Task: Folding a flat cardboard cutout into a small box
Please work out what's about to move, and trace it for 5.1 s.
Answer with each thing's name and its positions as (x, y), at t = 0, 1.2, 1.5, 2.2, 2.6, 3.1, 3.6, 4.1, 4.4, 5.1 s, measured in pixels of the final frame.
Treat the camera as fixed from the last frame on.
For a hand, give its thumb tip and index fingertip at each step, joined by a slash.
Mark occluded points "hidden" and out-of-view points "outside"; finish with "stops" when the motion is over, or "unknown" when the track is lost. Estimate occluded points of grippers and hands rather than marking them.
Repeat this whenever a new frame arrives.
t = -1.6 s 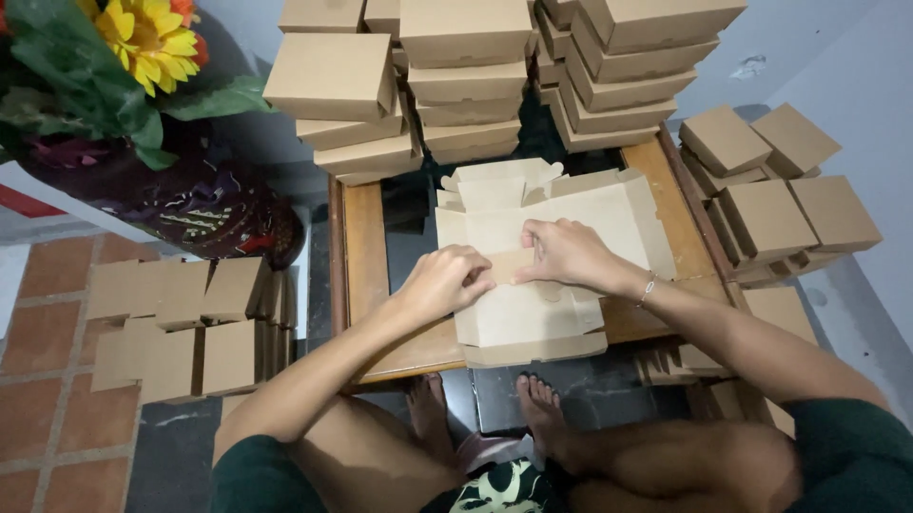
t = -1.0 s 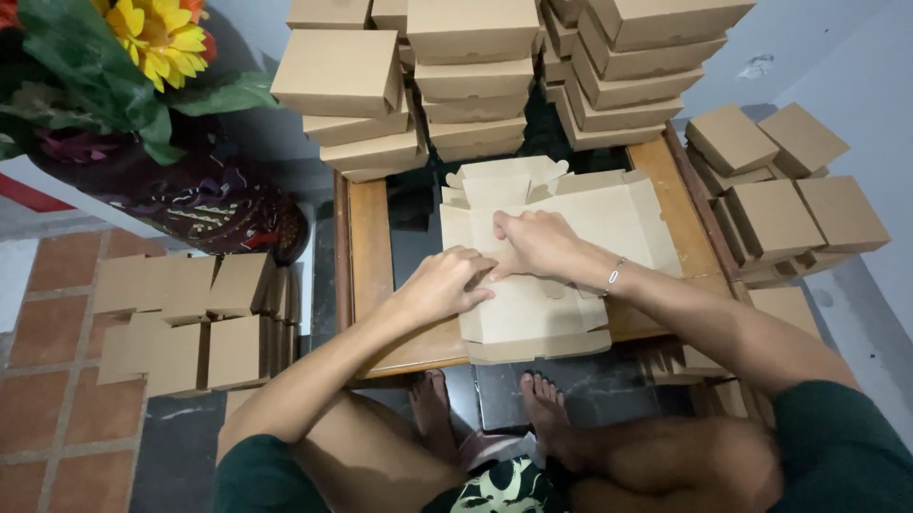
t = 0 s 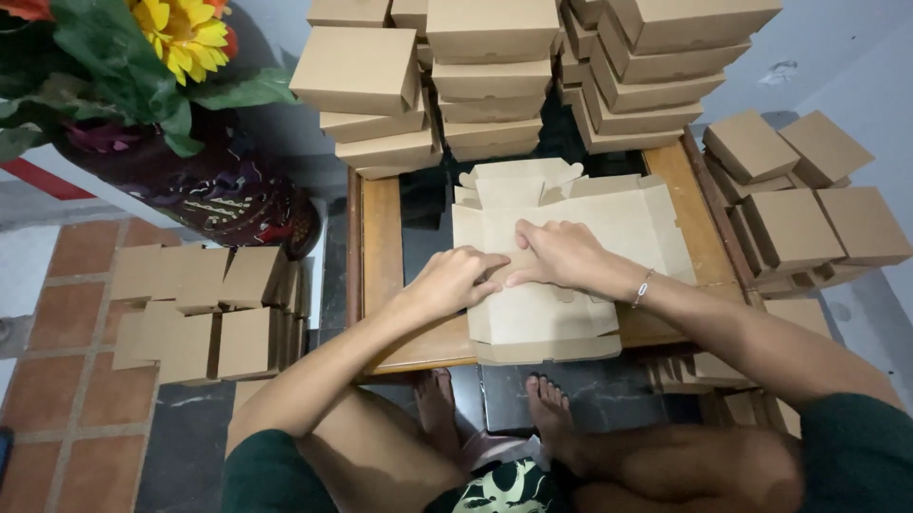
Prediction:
brown cardboard box cutout: (571, 237) (568, 234) (567, 236) (537, 238) stops
left hand: (497, 290)/(502, 264) (504, 274)/(502, 271) (503, 272)/(493, 275) (476, 276)/(469, 279) (510, 288)/(520, 262) (520, 299)/(523, 283) (523, 310)/(521, 292) (521, 316)/(525, 285) stops
right hand: (513, 287)/(526, 250) (550, 293)/(558, 258) (548, 317)/(553, 274) (536, 296)/(538, 293) (529, 300)/(532, 296) (527, 289)/(529, 294) (540, 286)/(558, 281) (552, 294)/(571, 281) (553, 295)/(570, 279) (535, 290)/(552, 275)

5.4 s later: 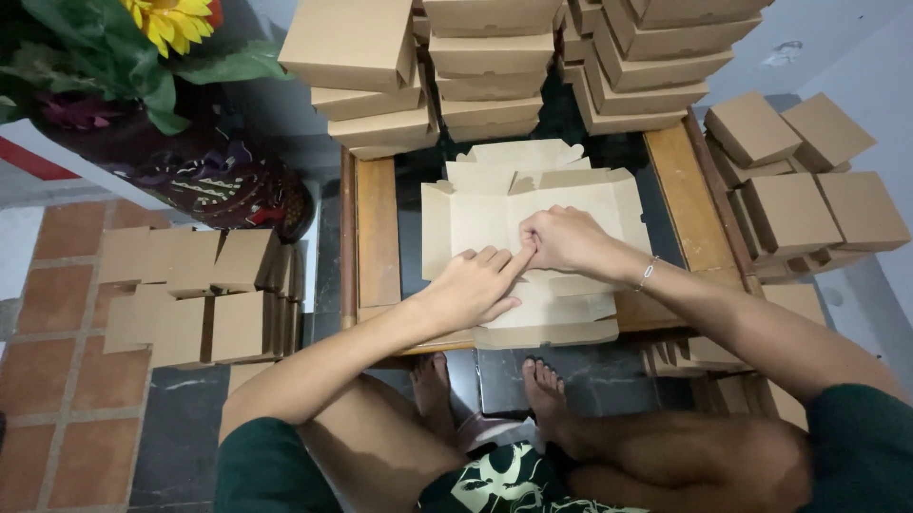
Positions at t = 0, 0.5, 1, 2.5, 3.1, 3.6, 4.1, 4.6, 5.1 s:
brown cardboard box cutout: (535, 225) (534, 226) (533, 225) (496, 224) (497, 223) (497, 223) (498, 220) stops
left hand: (517, 303)/(530, 249) (512, 294)/(527, 251) (509, 281)/(521, 261) (458, 274)/(474, 254) (517, 290)/(508, 283) (511, 273)/(510, 272) (508, 267)/(525, 250) (503, 264)/(534, 251) (509, 266)/(518, 263)
right hand: (522, 263)/(537, 258) (524, 262)/(539, 258) (533, 275)/(555, 259) (539, 303)/(529, 264) (537, 292)/(537, 285) (540, 269)/(548, 281) (552, 269)/(569, 270) (572, 277)/(591, 262) (560, 274)/(593, 258)

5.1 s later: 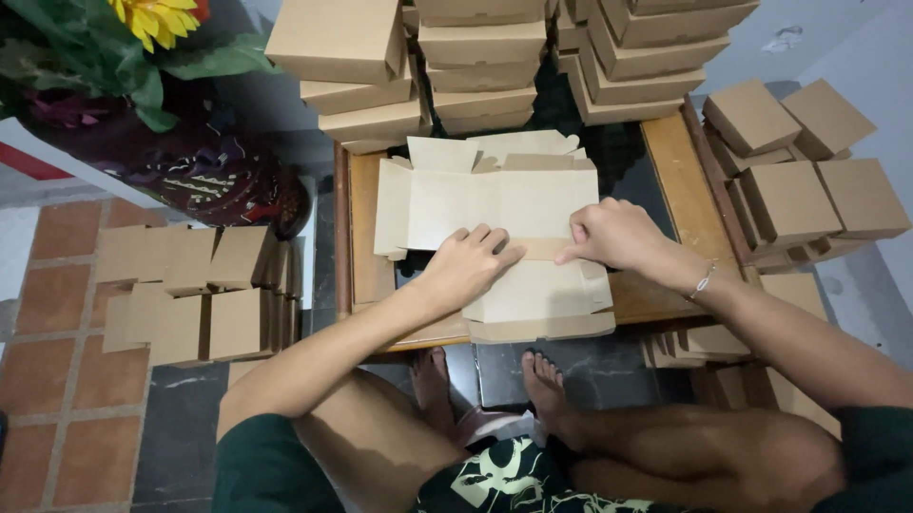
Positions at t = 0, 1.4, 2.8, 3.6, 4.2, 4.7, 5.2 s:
brown cardboard box cutout: (496, 207) (498, 208) (456, 212) stops
left hand: (505, 259)/(514, 255) (496, 258)/(504, 250) (477, 262)/(483, 241) (530, 300)/(533, 270) (530, 296)/(545, 257) stops
right hand: (556, 265)/(589, 249) (560, 261)/(589, 243) (542, 289)/(542, 261) (545, 273)/(548, 268) (556, 261)/(561, 258) (552, 259)/(571, 252) (555, 259)/(560, 247)

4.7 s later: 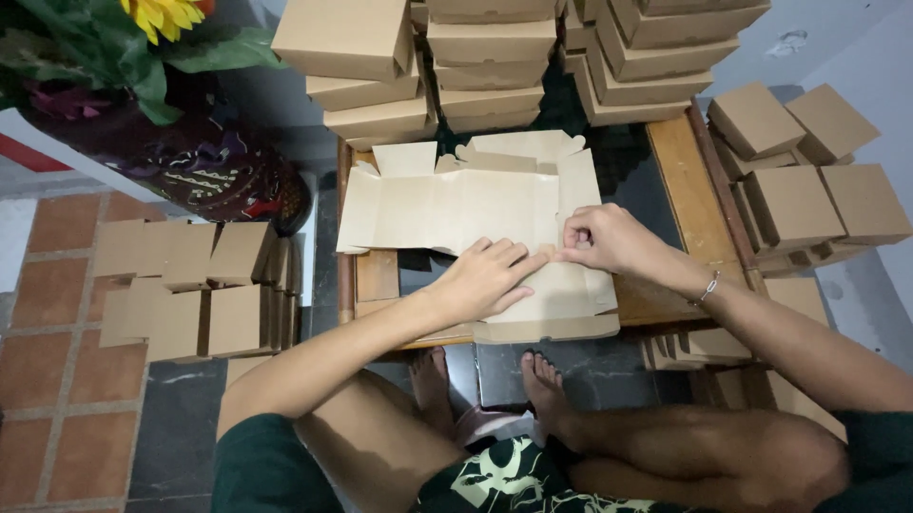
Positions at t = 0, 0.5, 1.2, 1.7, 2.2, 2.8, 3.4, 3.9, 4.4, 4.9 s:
brown cardboard box cutout: (459, 209) (460, 209) (459, 209) (458, 209) (459, 210) (456, 212) (492, 217) (570, 210) (567, 82) (502, 148)
left hand: (532, 292)/(548, 255) (532, 291)/(547, 259) (531, 288)/(546, 244) (528, 290)/(543, 250) (486, 277)/(492, 240) (415, 252)/(421, 250) (469, 235)/(458, 247) (580, 161)/(596, 178) (542, 46)/(578, 82) (537, 120)/(571, 113)
right hand: (556, 258)/(574, 252) (558, 258)/(564, 246) (544, 258)/(555, 244) (540, 257)/(557, 243) (545, 269)/(563, 251) (562, 252)/(570, 249) (572, 279)/(570, 250) (588, 175)/(550, 160) outside (616, 77)/(591, 77)

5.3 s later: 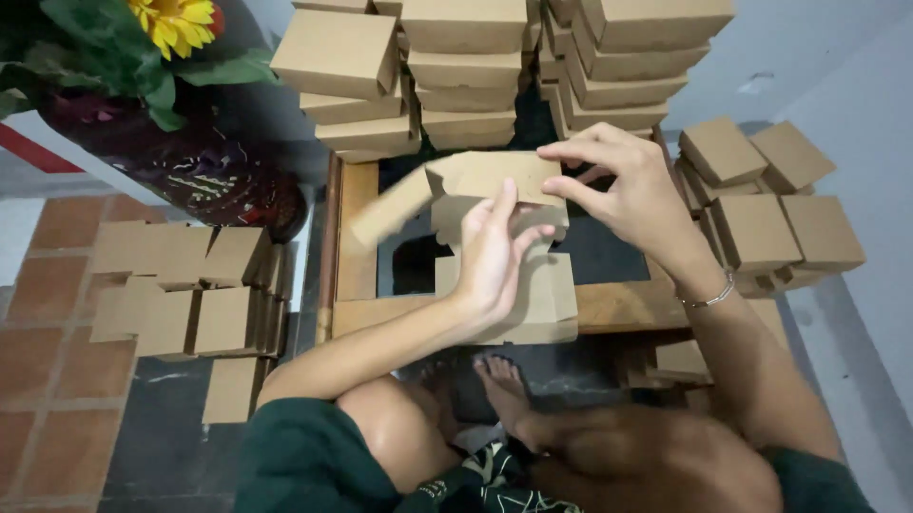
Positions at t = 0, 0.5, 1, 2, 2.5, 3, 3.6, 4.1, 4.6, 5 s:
brown cardboard box cutout: (468, 192) (455, 205) (462, 206) (477, 204) (478, 202) (479, 191) (476, 186) (476, 188) (442, 164) (420, 170)
left hand: (509, 174)/(528, 194) (492, 190)/(501, 187) (502, 195)/(504, 200) (505, 200)/(514, 202) (507, 200)/(513, 201) (504, 178)/(509, 187) (498, 171)/(496, 206) (500, 177)/(520, 185) (475, 112)/(503, 137) (541, 214)/(529, 144)
right hand: (541, 180)/(541, 148) (501, 189)/(500, 164) (512, 195)/(526, 177) (522, 193)/(544, 187) (531, 186)/(545, 181) (529, 172)/(535, 140) (528, 163)/(524, 138) (531, 167)/(524, 141) (522, 204)/(534, 144) (527, 154)/(518, 139)

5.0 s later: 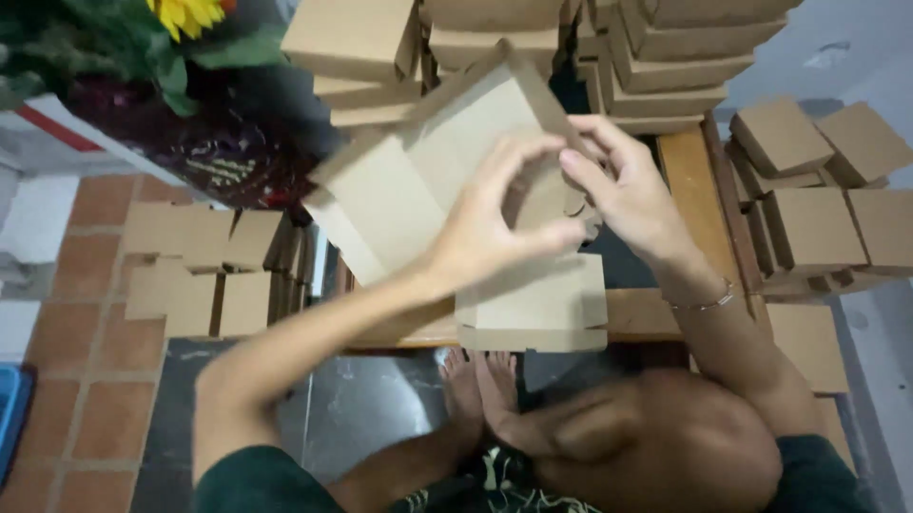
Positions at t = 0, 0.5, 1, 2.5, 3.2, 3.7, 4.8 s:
brown cardboard box cutout: (442, 171) (470, 187) (482, 231) (489, 244) (468, 211) (469, 203) (492, 203)
left hand: (579, 226)/(568, 143) (522, 194)/(524, 169) (528, 210)/(535, 188) (497, 145)/(505, 143) (525, 167)/(522, 160) (530, 183)/(530, 174) (516, 177)/(519, 169)
right hand: (562, 153)/(552, 133) (522, 180)/(525, 117) (510, 202)/(526, 188) (512, 175)/(501, 138) (527, 159)/(528, 150) (523, 172)/(525, 168) (531, 160)/(549, 166)

